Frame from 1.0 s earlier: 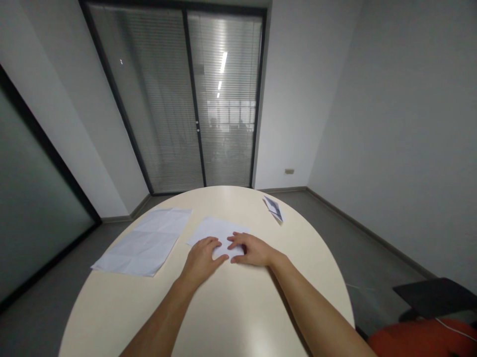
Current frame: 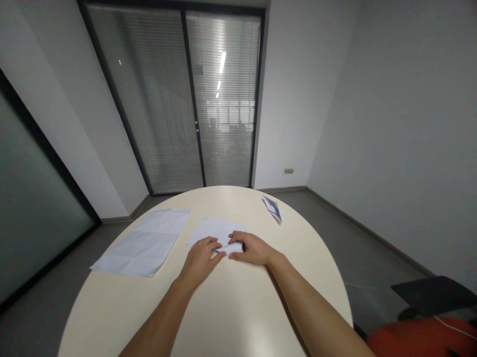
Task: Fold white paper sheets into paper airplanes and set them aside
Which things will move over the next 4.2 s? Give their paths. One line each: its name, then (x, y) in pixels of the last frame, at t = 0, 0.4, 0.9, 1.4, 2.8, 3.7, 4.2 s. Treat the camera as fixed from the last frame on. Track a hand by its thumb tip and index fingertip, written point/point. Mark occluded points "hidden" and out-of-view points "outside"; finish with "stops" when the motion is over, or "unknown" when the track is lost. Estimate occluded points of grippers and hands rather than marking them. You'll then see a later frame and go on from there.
left hand: (223, 252)/(223, 247) (222, 249)/(223, 249) (219, 244)/(222, 248) (218, 245)/(219, 248) (221, 251)/(227, 244) (226, 258)/(232, 248) (226, 261)/(232, 249)
right hand: (231, 259)/(229, 245) (232, 250)/(231, 242) (233, 242)/(232, 241) (238, 235)/(234, 232) (231, 245)/(229, 233) (233, 244)/(237, 229) (249, 233)/(249, 220)

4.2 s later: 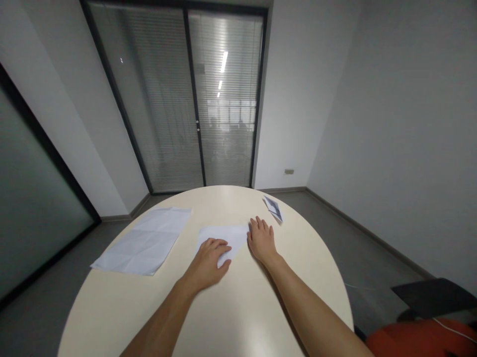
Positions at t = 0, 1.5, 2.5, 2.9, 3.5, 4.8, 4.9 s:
left hand: (227, 261)/(232, 249) (227, 259)/(228, 241) (218, 253)/(227, 242) (217, 251)/(226, 241) (228, 266)/(231, 250) stops
right hand: (249, 233)/(250, 220) (233, 247)/(229, 234) (236, 242)/(232, 237) (233, 247)/(227, 244) (241, 239)/(234, 236) (239, 242)/(233, 235) (238, 243)/(233, 235)

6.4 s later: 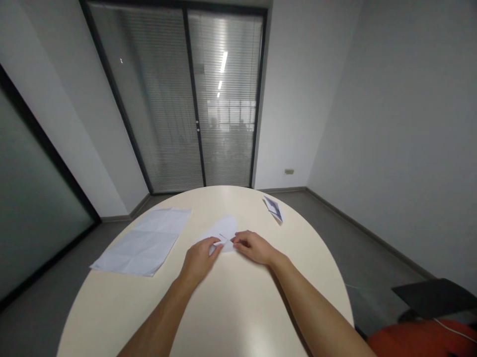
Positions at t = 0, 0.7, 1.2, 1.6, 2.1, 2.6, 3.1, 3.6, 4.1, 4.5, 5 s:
partly folded white paper sheet: (222, 236) (223, 238) (223, 239) (223, 238) (223, 238) (223, 240) (223, 240) (226, 240) (227, 243) (231, 252) (232, 261)
left hand: (220, 244)/(222, 243) (214, 243)/(218, 242) (209, 246)/(215, 242) (222, 252)/(225, 245) (225, 255)/(223, 242) (223, 256)/(224, 242) (224, 253)/(224, 243) (220, 257)/(228, 244) (223, 253)/(226, 252) (223, 254)/(231, 250) (233, 266)/(236, 252)
right hand: (235, 245)/(234, 250) (237, 248)/(229, 241) (236, 253)/(229, 244) (234, 253)/(228, 244) (234, 256)/(225, 248) (233, 258)/(225, 249) (229, 261)/(224, 248) (233, 247)/(227, 244) (239, 252)/(227, 254) (237, 247)/(226, 242) (239, 246)/(228, 241)

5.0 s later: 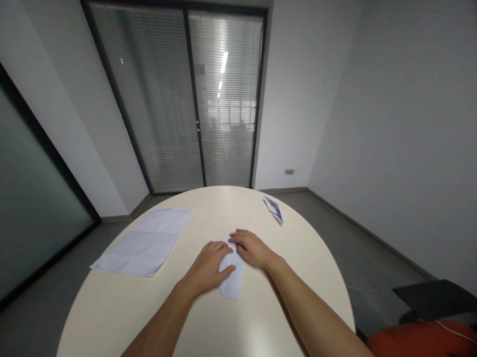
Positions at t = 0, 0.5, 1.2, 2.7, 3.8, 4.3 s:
partly folded white paper sheet: (231, 262) (226, 249) stops
left hand: (232, 267)/(235, 253) (220, 251)/(227, 247) (225, 257)/(226, 245) (215, 246)/(219, 242) (210, 249)/(220, 244) (224, 256)/(228, 246)
right hand: (238, 246)/(227, 242) (240, 241)/(235, 237) (239, 240)/(235, 241) (237, 237)/(235, 239) (242, 241)/(232, 234) (244, 240)/(233, 233)

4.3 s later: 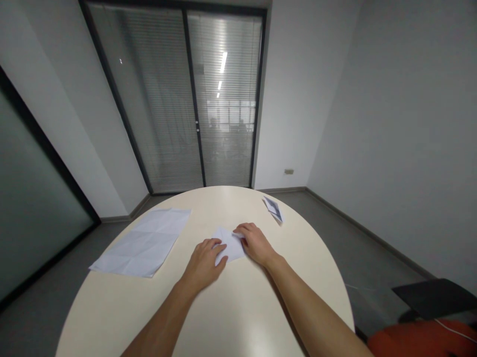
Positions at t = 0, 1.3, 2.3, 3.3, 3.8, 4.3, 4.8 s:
partly folded white paper sheet: (229, 247) (222, 247) (221, 248) (223, 239) (228, 235) (225, 231) (226, 235)
left hand: (224, 256)/(228, 246) (221, 250)/(221, 244) (220, 252)/(220, 248) (219, 251)/(227, 248) (215, 241)/(220, 241) (207, 238)/(208, 232) (206, 236)/(204, 229)
right hand: (244, 240)/(233, 233) (233, 252)/(226, 247) (238, 241)/(230, 237) (239, 242)/(231, 236) (242, 234)/(239, 234) (243, 229)/(244, 217) (246, 225)/(250, 211)

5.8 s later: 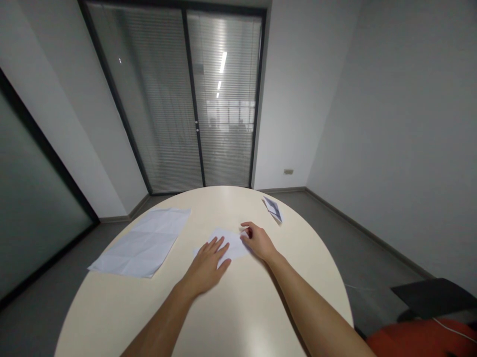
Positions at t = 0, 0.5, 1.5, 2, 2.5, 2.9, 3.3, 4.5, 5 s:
left hand: (229, 261)/(229, 245) (228, 260)/(231, 247) (226, 259)/(229, 246) (226, 259)/(228, 246) (226, 258)/(229, 245) (223, 254)/(225, 242) (223, 253)/(226, 241) (202, 243)/(197, 239) (202, 243)/(200, 240)
right hand: (244, 237)/(241, 226) (236, 244)/(229, 238) (243, 238)/(242, 231) (243, 239)/(240, 238) (244, 240)/(240, 242) (236, 245)/(236, 243) (237, 244)/(239, 246) (236, 244)/(238, 238) (236, 244)/(238, 238)

